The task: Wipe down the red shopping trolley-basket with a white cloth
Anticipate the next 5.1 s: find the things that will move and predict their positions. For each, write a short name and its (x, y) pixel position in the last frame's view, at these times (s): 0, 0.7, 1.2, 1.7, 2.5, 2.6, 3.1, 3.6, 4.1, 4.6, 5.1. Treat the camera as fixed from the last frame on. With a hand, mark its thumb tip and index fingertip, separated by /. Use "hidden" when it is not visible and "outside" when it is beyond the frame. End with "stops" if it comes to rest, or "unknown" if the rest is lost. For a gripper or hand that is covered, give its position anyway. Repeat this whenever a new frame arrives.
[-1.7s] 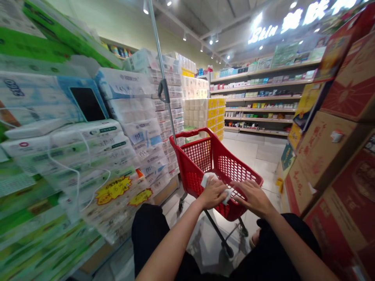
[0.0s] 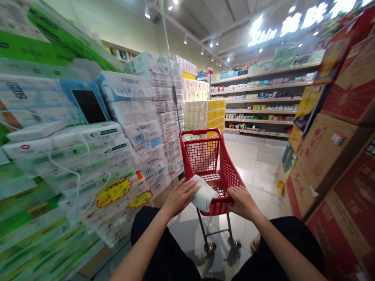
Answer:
white cloth: (202, 193) (199, 192) (200, 201) (202, 197) (202, 197) (204, 198) (208, 197) (206, 189) (212, 187) (219, 190) (191, 173)
left hand: (195, 198)/(202, 188) (205, 203)/(205, 194) (226, 201)/(222, 199) (207, 211)/(211, 200) (219, 199)/(219, 200) (224, 198)/(223, 199) (214, 210)/(214, 200) (220, 199)/(218, 196) (219, 195)/(218, 188) (230, 197)/(226, 189) (201, 179)/(201, 175)
right hand: (229, 202)/(230, 198) (232, 202)/(234, 198) (229, 202)/(227, 199) (230, 202)/(231, 199) (231, 201)/(230, 198) (231, 200)/(230, 197) (233, 202)/(235, 198) (220, 206)/(218, 196) (233, 217)/(236, 207) (229, 203)/(234, 201) (231, 202)/(239, 205)

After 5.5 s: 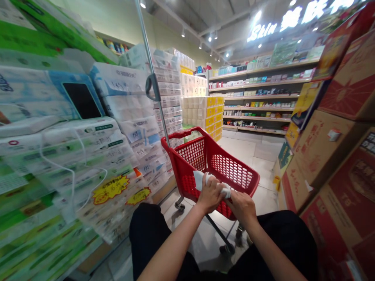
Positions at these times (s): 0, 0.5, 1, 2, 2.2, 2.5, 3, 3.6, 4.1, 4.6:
red shopping trolley-basket: (209, 171) (206, 167) (202, 165) (205, 166) (207, 165) stops
white cloth: (208, 184) (202, 178) (196, 185) (185, 187) (192, 190) (202, 194) (214, 193) (218, 196) (215, 191) (225, 191)
left hand: (225, 194)/(224, 187) (211, 182)/(212, 180) (212, 192)/(212, 190) (198, 192)/(198, 191) (209, 193)/(207, 189) (221, 195)/(220, 179) (198, 177)/(201, 178) (199, 183)/(201, 185) (198, 186)/(199, 180) (207, 187)/(206, 192)
right hand: (225, 197)/(228, 196) (234, 201)/(237, 190) (219, 195)/(223, 191) (224, 197)/(222, 189) (223, 200)/(220, 191) (232, 188)/(231, 173) (198, 195)/(200, 189) (221, 196)/(218, 193) (203, 193)/(202, 186) (224, 193)/(224, 190)

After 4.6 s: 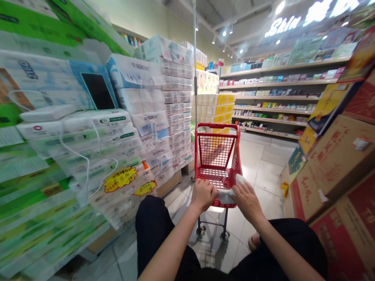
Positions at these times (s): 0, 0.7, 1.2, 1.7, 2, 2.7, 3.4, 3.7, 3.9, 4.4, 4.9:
red shopping trolley-basket: (217, 164) (215, 165) (215, 167) (219, 168) (222, 166) (221, 168) (220, 168) (224, 169) (227, 169) (228, 169) (234, 169)
white cloth: (233, 192) (227, 199) (219, 204) (224, 191) (221, 195) (215, 192) (229, 174) (216, 182) (217, 182) (260, 162) (216, 185)
left hand: (215, 187)/(213, 191) (206, 191)/(205, 198) (194, 186)/(192, 195) (193, 181)/(193, 190) (211, 186)/(209, 190) (204, 182)/(204, 187) (195, 178)/(195, 187) (195, 180)/(194, 186) (206, 186)/(202, 190) (205, 187)/(200, 193) (208, 188)/(204, 190)
right hand: (232, 194)/(232, 191) (233, 200)/(231, 195) (228, 198)/(220, 192) (222, 195)/(221, 186) (218, 200)/(217, 195) (210, 199)/(209, 193) (223, 178)/(223, 174) (212, 186)/(212, 180) (214, 186)/(212, 180) (258, 169)/(255, 160) (213, 190)/(207, 181)

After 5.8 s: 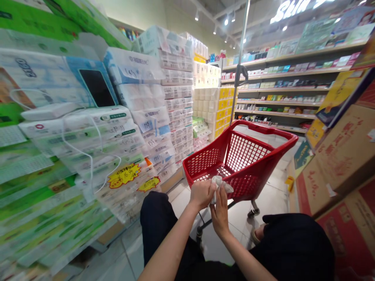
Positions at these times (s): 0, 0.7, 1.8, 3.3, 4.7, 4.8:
white cloth: (221, 186) (233, 177) (226, 187) (221, 184) (232, 186) (224, 191)
left hand: (214, 183)/(212, 188) (218, 185)/(217, 188) (212, 186)/(213, 188) (214, 188)/(215, 176) (208, 196)/(203, 185) (207, 193)/(204, 185)
right hand: (212, 202)/(217, 188) (232, 185)/(238, 178) (229, 190)/(231, 184) (218, 187)/(216, 183) (227, 192)/(227, 184) (220, 196)/(222, 190)

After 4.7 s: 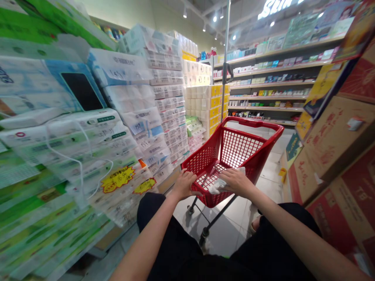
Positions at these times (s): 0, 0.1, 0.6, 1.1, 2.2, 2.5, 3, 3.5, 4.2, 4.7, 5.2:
red shopping trolley-basket: (230, 162) (230, 162) (231, 160) (228, 162) (218, 161) (216, 162) (212, 165) stops
white cloth: (224, 182) (217, 188) (228, 190) (242, 190) (239, 192) (238, 191) (248, 189) (240, 180) (251, 185) (230, 178) (239, 182)
left hand: (202, 193)/(197, 183) (201, 190)/(198, 183) (211, 191)/(208, 181) (206, 187)/(205, 177) (219, 194)/(216, 177) (226, 191)/(221, 177) (210, 174)/(204, 162) (212, 176)/(205, 169) (210, 178)/(207, 170) (210, 177)/(209, 167) (213, 180)/(208, 166)
right hand: (219, 188)/(219, 180) (214, 193)/(215, 186) (214, 187)/(212, 187) (227, 193)/(232, 191) (223, 196)/(228, 194) (223, 190)/(228, 191) (244, 189)/(247, 189) (223, 176)/(225, 177) (246, 184)/(248, 182) (212, 173)/(211, 173) (237, 184)/(239, 181)

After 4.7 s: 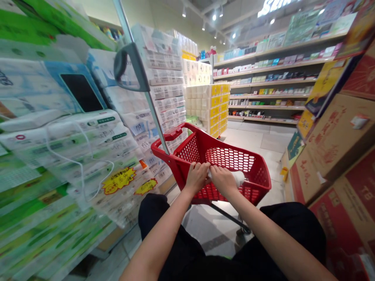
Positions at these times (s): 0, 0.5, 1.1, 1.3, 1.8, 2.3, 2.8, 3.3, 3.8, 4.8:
white cloth: (232, 177) (241, 182) (252, 179) (231, 175) (250, 177) (246, 178) (253, 178) (259, 181) (239, 180) (237, 193)
left hand: (212, 177)/(211, 166) (214, 180)/(210, 166) (210, 176)/(208, 162) (208, 170)/(210, 162) (213, 178)/(210, 163) (213, 177)/(213, 162) (213, 178)/(210, 170) (214, 173)/(206, 167) (213, 173)/(208, 169) (213, 175)/(213, 177)
right hand: (214, 173)/(212, 172) (239, 183)/(241, 181) (234, 176)/(235, 175) (212, 171)/(209, 168) (239, 178)/(242, 177) (229, 177)/(229, 173) (244, 179)/(246, 177) (252, 183)/(255, 182) (228, 180)/(228, 174) (232, 198)/(229, 192)

